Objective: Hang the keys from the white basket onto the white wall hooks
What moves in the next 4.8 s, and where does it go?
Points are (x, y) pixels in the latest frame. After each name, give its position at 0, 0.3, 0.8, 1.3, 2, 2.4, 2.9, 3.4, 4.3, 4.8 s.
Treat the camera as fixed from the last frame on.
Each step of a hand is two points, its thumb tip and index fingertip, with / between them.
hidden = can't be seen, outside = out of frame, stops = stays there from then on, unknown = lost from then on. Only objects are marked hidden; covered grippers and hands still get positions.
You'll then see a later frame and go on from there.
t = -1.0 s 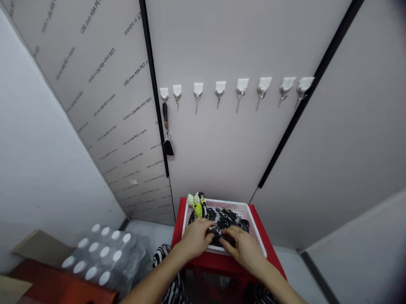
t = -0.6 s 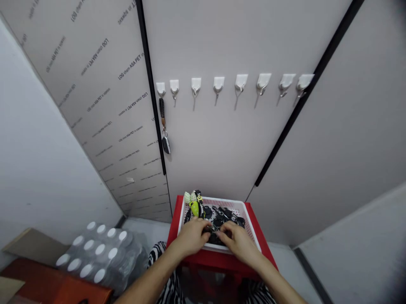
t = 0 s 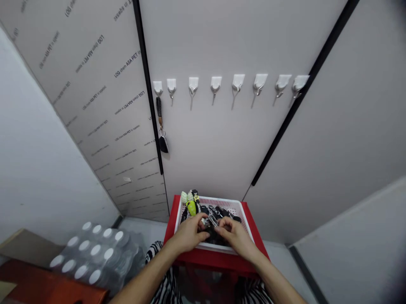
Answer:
lime green charm keychain with black strap: (192, 203) (192, 203) (192, 203) (192, 203) (192, 203) (192, 203) (194, 209) (201, 207) (198, 217) (198, 217)
left hand: (208, 239)/(210, 222) (208, 240)/(208, 231) (202, 224)/(202, 218) (204, 212)/(202, 209) (211, 220)/(216, 217) (202, 214)/(207, 215) (188, 203)/(190, 190) (194, 196)/(196, 191) (194, 191)/(192, 187) (202, 202)/(199, 195)
right hand: (215, 229)/(221, 232) (218, 224)/(219, 224) (219, 222)/(216, 220) (215, 224)/(210, 217) (235, 215)/(230, 211) (223, 222)/(221, 216) (198, 216)/(198, 206) (202, 210)/(199, 205) (203, 221)/(196, 217) (204, 193)/(204, 203)

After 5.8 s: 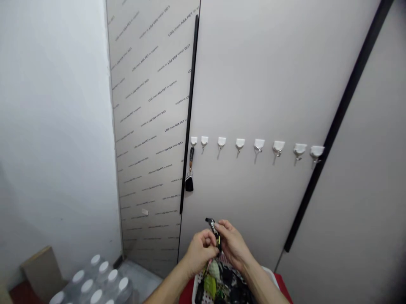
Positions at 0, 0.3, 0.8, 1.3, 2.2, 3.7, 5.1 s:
lime green charm keychain with black strap: (213, 266) (208, 247) (206, 203) (201, 193) (196, 188) stops
key bunch with silver clip and brass key: hidden hidden hidden hidden hidden (237, 287) (218, 164)
left hand: (220, 251)/(214, 244) (215, 230)/(215, 228) (206, 178)/(205, 180) (202, 171)/(202, 170) (222, 287)/(226, 279) (234, 300)/(237, 287) (216, 156)/(219, 161)
right hand: (216, 224)/(220, 223) (212, 214)/(217, 213) (201, 164)/(203, 162) (200, 156)/(202, 156) (249, 289)/(244, 286) (245, 294)/(247, 302) (219, 149)/(222, 150)

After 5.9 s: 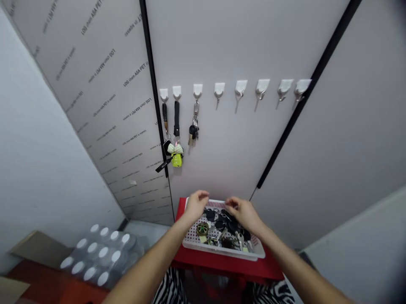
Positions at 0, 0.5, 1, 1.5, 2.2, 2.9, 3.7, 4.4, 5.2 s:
black keys on silver clip: hidden hidden (222, 221) (222, 216) (221, 185) (217, 122) (215, 126) stops
left hand: (207, 197)/(210, 195) (208, 220)/(209, 212) (212, 216)/(213, 217) (220, 208)/(218, 210) (224, 182)/(222, 177) (215, 129)/(219, 132) (204, 182)/(206, 179) (208, 219)/(211, 211) (212, 211)/(212, 208)
right hand: (227, 205)/(224, 205) (230, 223)/(230, 226) (230, 217)/(234, 225) (227, 220)/(228, 224) (219, 177)/(216, 180) (216, 107)/(215, 115) (228, 198)/(223, 197) (229, 221)/(222, 215) (233, 215)/(227, 210)

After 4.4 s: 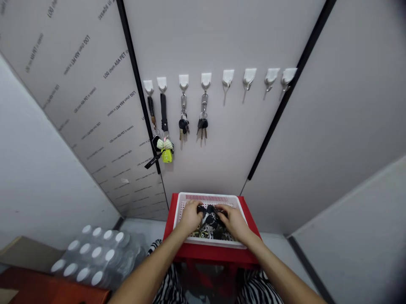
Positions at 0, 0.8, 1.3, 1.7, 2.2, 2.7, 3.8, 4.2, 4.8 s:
small bunch of black keys: (209, 212) (211, 210) (210, 203) (217, 161) (226, 93) (224, 107) stops
left hand: (199, 213)/(203, 205) (203, 205)/(203, 202) (208, 198)/(208, 190) (220, 163)/(215, 158) (219, 96)/(220, 93) (214, 129)/(214, 123) (206, 215)/(208, 205) (206, 215)/(207, 205) (205, 210)/(208, 202)
right hand: (219, 214)/(214, 208) (223, 208)/(217, 203) (212, 195)/(211, 198) (221, 151)/(221, 155) (231, 81)/(232, 82) (233, 111)/(231, 107) (218, 213)/(212, 207) (217, 205)/(212, 203) (215, 204)/(214, 207)

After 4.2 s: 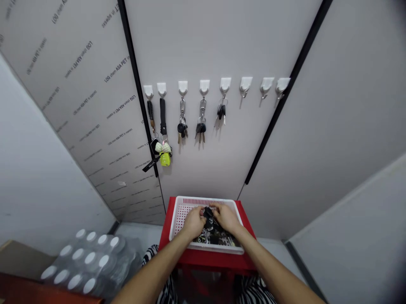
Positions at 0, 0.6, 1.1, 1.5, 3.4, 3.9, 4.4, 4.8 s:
keys with large black heads: (208, 214) (209, 213) (215, 193) (223, 166) (240, 113) stops
black keys with metal clasp: hidden hidden hidden hidden (221, 225) (223, 226) (226, 225) (226, 205)
left hand: (203, 219)/(205, 209) (203, 214)/(206, 205) (218, 193)/(218, 184) (219, 164)/(219, 158) unknown
right hand: (214, 209)/(210, 207) (213, 208)/(211, 211) (220, 186)/(218, 191) (230, 153)/(228, 158) (228, 224)/(223, 222) (230, 225)/(225, 222) (234, 222)/(228, 224) (232, 201)/(228, 201)

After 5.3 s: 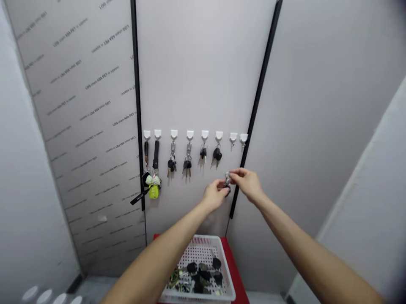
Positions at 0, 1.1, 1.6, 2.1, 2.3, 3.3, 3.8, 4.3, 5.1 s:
black keys with metal clasp: (227, 185) (230, 158) stops
black keys on a ring: hidden hidden (195, 264) (208, 239) (225, 209) (243, 151) stops
left hand: (227, 190)/(226, 183) (194, 256)/(197, 250) (192, 267)/(196, 257) (195, 240)/(199, 237) (206, 225)/(209, 222) (201, 230)/(204, 227) (199, 236)/(201, 234) (193, 231)/(192, 213) (199, 195)/(197, 181)
right hand: (230, 174)/(229, 174) (211, 267)/(207, 265) (198, 269)/(196, 264) (212, 234)/(212, 238) (228, 203)/(228, 207) (247, 145)/(245, 146) (250, 151)/(247, 153) (208, 234)/(203, 229) (242, 160)/(245, 156)

